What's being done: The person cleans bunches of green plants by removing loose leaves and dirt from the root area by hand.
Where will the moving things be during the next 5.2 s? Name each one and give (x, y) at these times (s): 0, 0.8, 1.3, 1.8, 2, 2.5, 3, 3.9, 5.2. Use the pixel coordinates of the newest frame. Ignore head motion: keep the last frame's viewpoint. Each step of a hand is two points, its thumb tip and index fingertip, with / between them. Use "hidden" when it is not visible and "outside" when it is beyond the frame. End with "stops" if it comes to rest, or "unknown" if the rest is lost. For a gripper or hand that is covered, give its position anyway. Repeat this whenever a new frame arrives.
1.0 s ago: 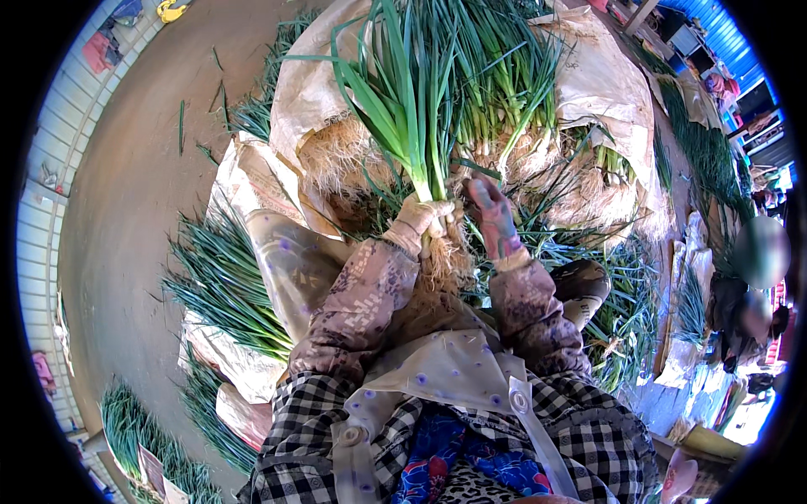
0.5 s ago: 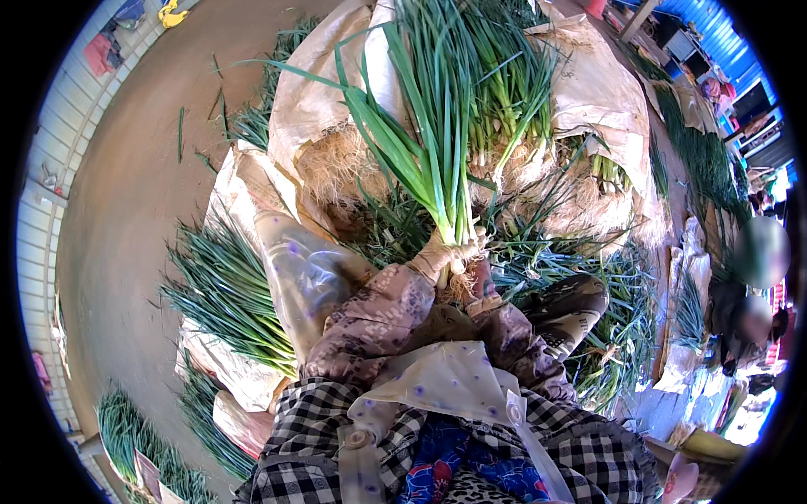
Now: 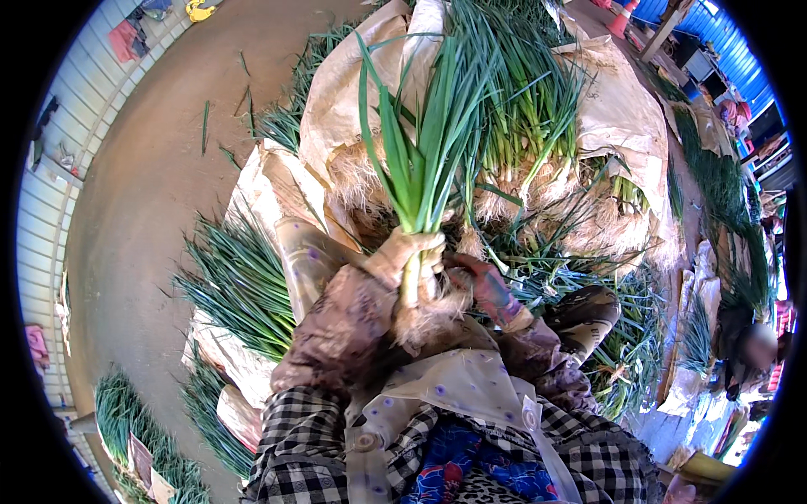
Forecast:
large bunch of green garlic plants: (419, 202) (154, 309) (87, 274) (240, 325) (237, 334) (316, 281) stops
thick-stemmed green garlic plant: (470, 183) (470, 183) (470, 183) (470, 183) (470, 183) (470, 183) (451, 166) (456, 177) (457, 194)
thin green garlic plant: hidden hidden hidden hidden hidden hidden hidden (502, 203) (466, 191)
left hand: (440, 238)/(450, 219) (154, 316)/(173, 295) (113, 270)/(126, 263) (306, 321)/(313, 323) (304, 325)/(311, 329) (254, 292)/(252, 291) (428, 207)/(428, 199) (438, 232)/(456, 240) (438, 237)/(454, 252)
right hand: (462, 272)/(455, 258) (459, 251)/(449, 248) (453, 265)/(450, 259) (472, 263)/(467, 259) (475, 266)/(469, 261) (518, 217)/(511, 212) (440, 233)/(448, 226) (493, 206)/(488, 210) (465, 199)/(461, 204)

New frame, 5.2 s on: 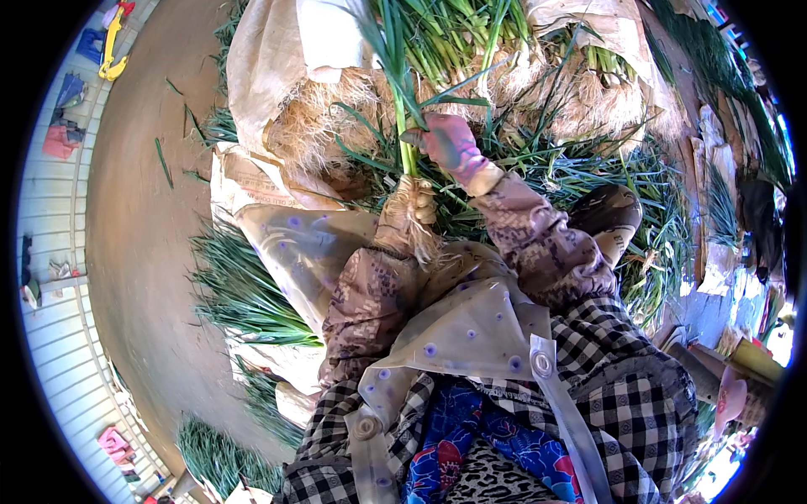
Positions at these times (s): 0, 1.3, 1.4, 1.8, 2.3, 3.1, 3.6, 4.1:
thick-stemmed green garlic plant: (402, 123) (398, 118) (404, 120) (402, 132) (369, 134) (281, 59) (349, 54) (331, 104)
thin green garlic plant: (414, 116) (523, 94) (494, 91) (413, 103) (541, 99) hidden hidden hidden
small bunch of green garlic plants: hidden hidden hidden hidden hidden (443, 41) (453, 62) (399, 95)
left hand: (402, 175)/(425, 184) (412, 182)/(426, 196) (411, 185)/(420, 206) (414, 197)/(433, 216) (364, 181)/(403, 174) (392, 90)/(412, 87) (422, 112)/(422, 107) (413, 135)/(417, 135)
right hand: (415, 124)/(414, 130) (501, 117)/(494, 111) (477, 112)/(468, 101) (400, 116)/(401, 123) (537, 131)/(526, 135) (501, 127)/(503, 108) (430, 151)/(433, 141) (445, 118)/(440, 111)

